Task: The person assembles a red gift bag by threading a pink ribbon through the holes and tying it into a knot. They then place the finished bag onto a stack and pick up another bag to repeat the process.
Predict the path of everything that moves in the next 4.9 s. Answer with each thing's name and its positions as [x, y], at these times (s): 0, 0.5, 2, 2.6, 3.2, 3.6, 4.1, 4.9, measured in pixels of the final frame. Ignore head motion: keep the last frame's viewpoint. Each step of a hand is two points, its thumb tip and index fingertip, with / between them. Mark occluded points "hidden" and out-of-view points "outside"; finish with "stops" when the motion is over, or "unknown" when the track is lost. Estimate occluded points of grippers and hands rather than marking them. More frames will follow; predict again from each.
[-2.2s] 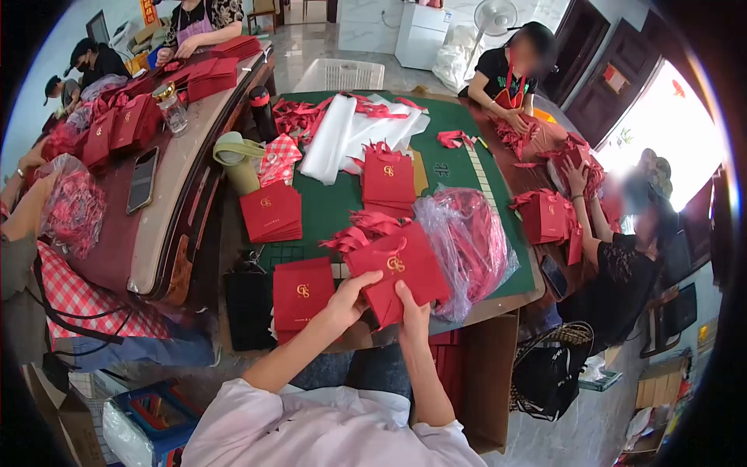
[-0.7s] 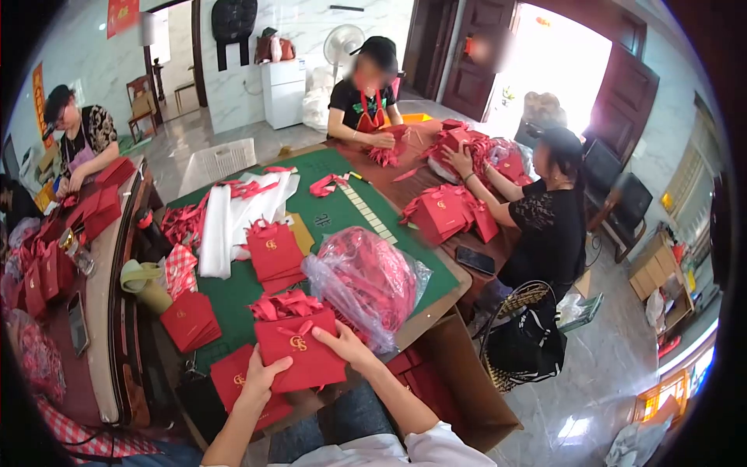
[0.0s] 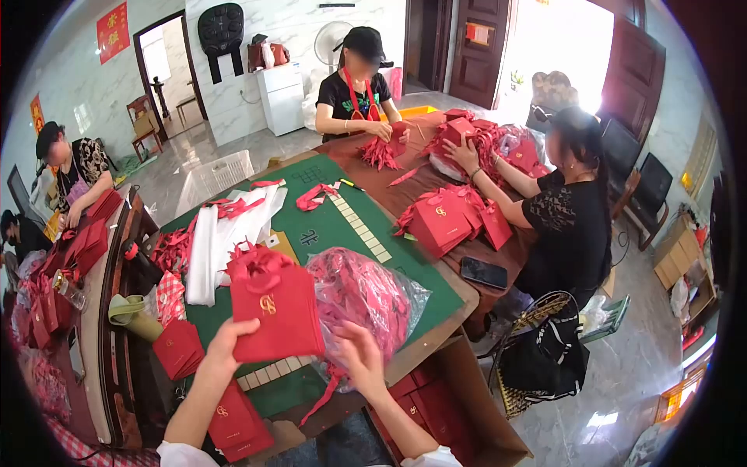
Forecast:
stack of red gift bags with ribbon handles: [275, 311] [291, 216] [319, 224] [320, 220] [314, 226] stops
stack of flat red gift bags: [236, 423] [236, 423] [236, 423] [236, 423] [236, 423] [236, 423] [234, 415] [222, 416]
red gift bag with gold logo: hidden hidden hidden hidden hidden [216, 420] [232, 414] [219, 416]
left hand: [255, 323]/[258, 307] [270, 225]/[277, 225] [311, 229]/[305, 236] [311, 227]/[294, 232] [226, 413]/[221, 399] [209, 441]/[188, 425] [239, 441]/[210, 425] [229, 440]/[196, 417]
right hand: [340, 342]/[343, 324] [397, 346]/[400, 340] [396, 348]/[397, 344] [395, 348]/[397, 344] [401, 367]/[403, 362] [258, 423]/[258, 409] [252, 425]/[260, 408] [302, 419]/[291, 415]

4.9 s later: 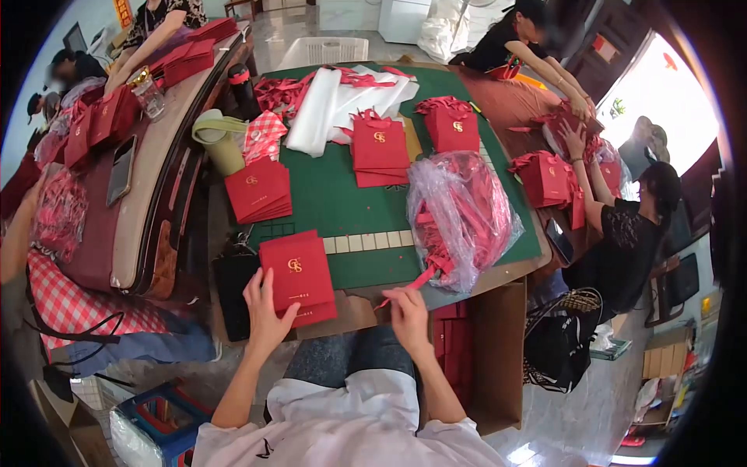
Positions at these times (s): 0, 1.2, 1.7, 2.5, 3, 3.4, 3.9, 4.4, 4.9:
red gift bag with gold logo: [296, 274] [349, 315] [353, 317] [360, 315] [363, 326] [360, 327] [370, 337] [356, 329] [377, 308]
pink ribbon: [417, 283] [417, 291] [417, 287] [418, 287] [424, 282] [423, 283] [432, 287] [393, 298] [405, 283]
left hand: [294, 306]/[269, 269] [354, 297]/[356, 285] [357, 301]/[358, 291] [361, 300]/[360, 292] [372, 313]/[370, 308] [378, 323]/[377, 322] [381, 328]/[377, 324] [366, 304]/[362, 299] [380, 277]/[380, 267]
right hand: [395, 299]/[389, 292] [368, 310]/[372, 306] [371, 302]/[375, 301] [373, 302]/[377, 299] [383, 299]/[382, 297] [383, 316]/[381, 314] [381, 299]/[380, 301] [426, 291]/[423, 283] [411, 294]/[402, 298]

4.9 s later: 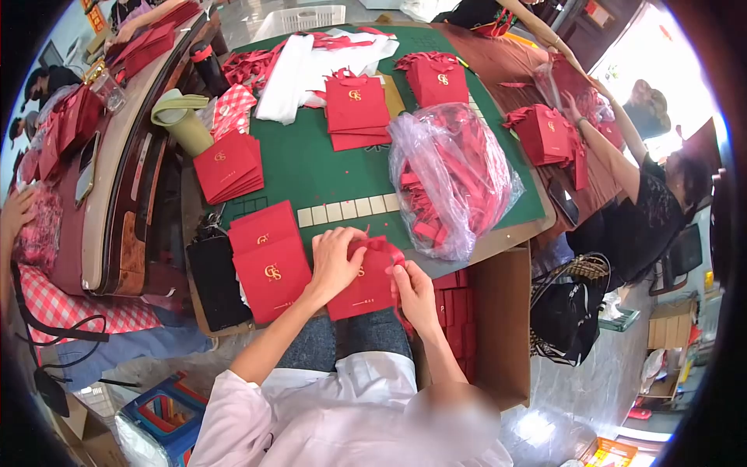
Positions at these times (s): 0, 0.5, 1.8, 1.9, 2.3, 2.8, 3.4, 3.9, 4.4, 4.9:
red gift bag with gold logo: [361, 284] [353, 274] [351, 280] [353, 282] [356, 282] [364, 280] [357, 291] [360, 299] [363, 303] [365, 304]
pink ribbon: [392, 253] [391, 258] [391, 248] [393, 249] [395, 253] [394, 256] [366, 289] [370, 299] [374, 292] [370, 293]
left hand: [362, 248]/[360, 238] [365, 314]/[363, 309] [326, 261]/[327, 246] [327, 262]/[329, 248] [332, 265]/[335, 258] [335, 268]/[340, 261] [345, 277]/[340, 267] [353, 284]/[352, 280] [348, 280]/[347, 270] [356, 257]/[345, 248]
right hand: [397, 266]/[387, 271] [391, 259]/[383, 265] [351, 264]/[352, 260] [353, 263]/[355, 259] [351, 270]/[355, 267] [344, 273]/[350, 270] [358, 261]/[357, 257] [360, 275]/[358, 276] [373, 234]/[373, 237] [376, 255]/[383, 254]

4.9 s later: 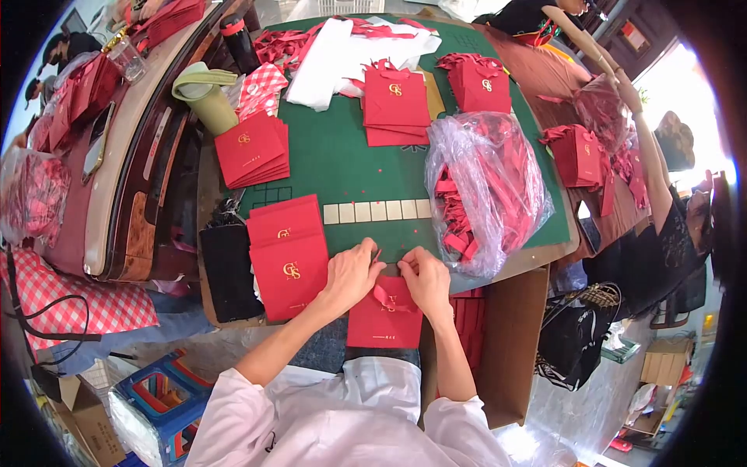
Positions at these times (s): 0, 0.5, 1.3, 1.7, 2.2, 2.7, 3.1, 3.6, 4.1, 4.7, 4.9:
red gift bag with gold logo: [385, 313] [385, 312] [380, 310] [368, 318] [378, 307] [384, 288] [381, 286] [379, 286] [381, 285] [384, 291] [384, 292]
pink ribbon: [391, 301] [392, 300] [396, 294] [388, 288] [409, 257] [394, 233] stops
pink ribbon: hidden hidden hidden hidden hidden hidden [455, 241] [439, 263] [440, 263] [452, 260] [452, 260]
left hand: [382, 263]/[372, 252] [387, 266]/[381, 260] [366, 325]/[357, 294] [351, 334]/[340, 303] [381, 352]/[374, 299] [393, 329]/[404, 299] [393, 322]/[395, 293] [391, 303]/[401, 283] [386, 307]/[390, 292] [387, 274]/[389, 255] [387, 271]/[389, 260]
right hand: [403, 263]/[410, 263] [399, 264]/[400, 258] [419, 251]/[416, 251] [417, 236]/[419, 229] [388, 274]/[393, 261] [447, 257]/[449, 253] [450, 252]/[454, 252] [408, 298]/[413, 293] [398, 303]/[401, 298] [407, 272]/[409, 267] [405, 273]/[408, 270]

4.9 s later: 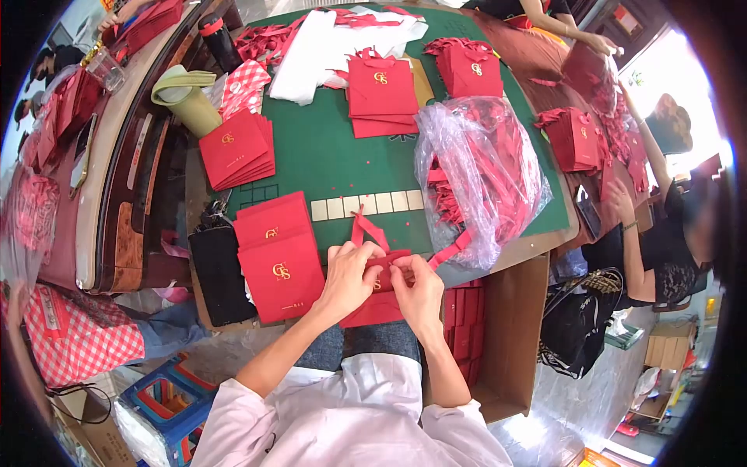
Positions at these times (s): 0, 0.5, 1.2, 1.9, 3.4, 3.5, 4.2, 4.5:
pink ribbon: [446, 253] [445, 255] [455, 250] [413, 270] [403, 270] [406, 271] [409, 266] [412, 269]
left hand: [379, 267]/[379, 256] [379, 273]/[384, 262] [395, 290]/[395, 286] [392, 270]/[381, 266] [365, 308]/[375, 308] [353, 294]/[352, 280] [343, 277]/[343, 261] [344, 271]/[344, 265]
right hand: [397, 268]/[400, 266] [395, 268]/[400, 268] [408, 277]/[410, 273] [425, 270]/[430, 270] [366, 321]/[368, 317] [369, 310]/[374, 306] [361, 276]/[362, 270] [361, 282]/[363, 278]

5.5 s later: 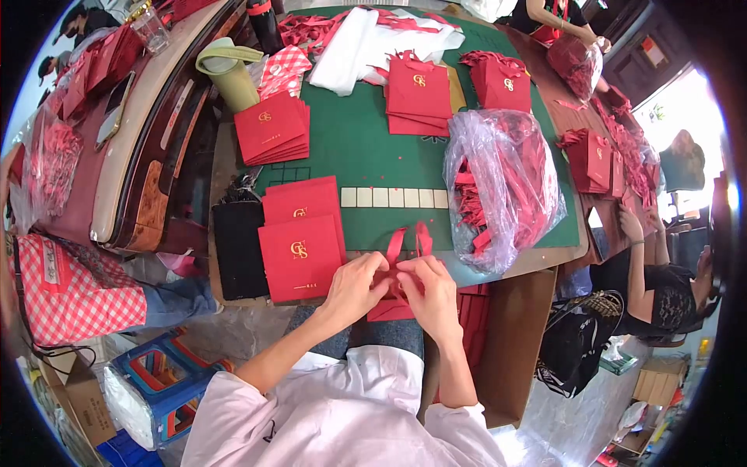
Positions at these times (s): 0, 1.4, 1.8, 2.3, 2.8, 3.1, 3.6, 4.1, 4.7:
red gift bag with gold logo: [394, 292] [394, 298] [394, 296] [393, 295] [393, 297] [405, 276] [395, 286] [379, 180] [424, 106]
pink ribbon: [399, 292] [402, 292] [399, 288] [398, 286] [397, 289] [415, 264] [421, 235] [382, 134] [431, 75]
left hand: [388, 280]/[383, 269] [397, 251]/[387, 237] [395, 248]/[384, 242] [397, 255]/[392, 248] [399, 259]/[398, 251] [392, 259]/[383, 226] [380, 301]/[367, 255] [350, 172]/[347, 149] [411, 99]/[395, 86]
right hand: [405, 275]/[405, 267] [409, 246]/[418, 248] [412, 251]/[413, 246] [402, 253]/[403, 248] [407, 254]/[409, 250] [440, 241]/[439, 239] [440, 189]/[436, 189] [421, 248]/[421, 242] [414, 252]/[415, 244]

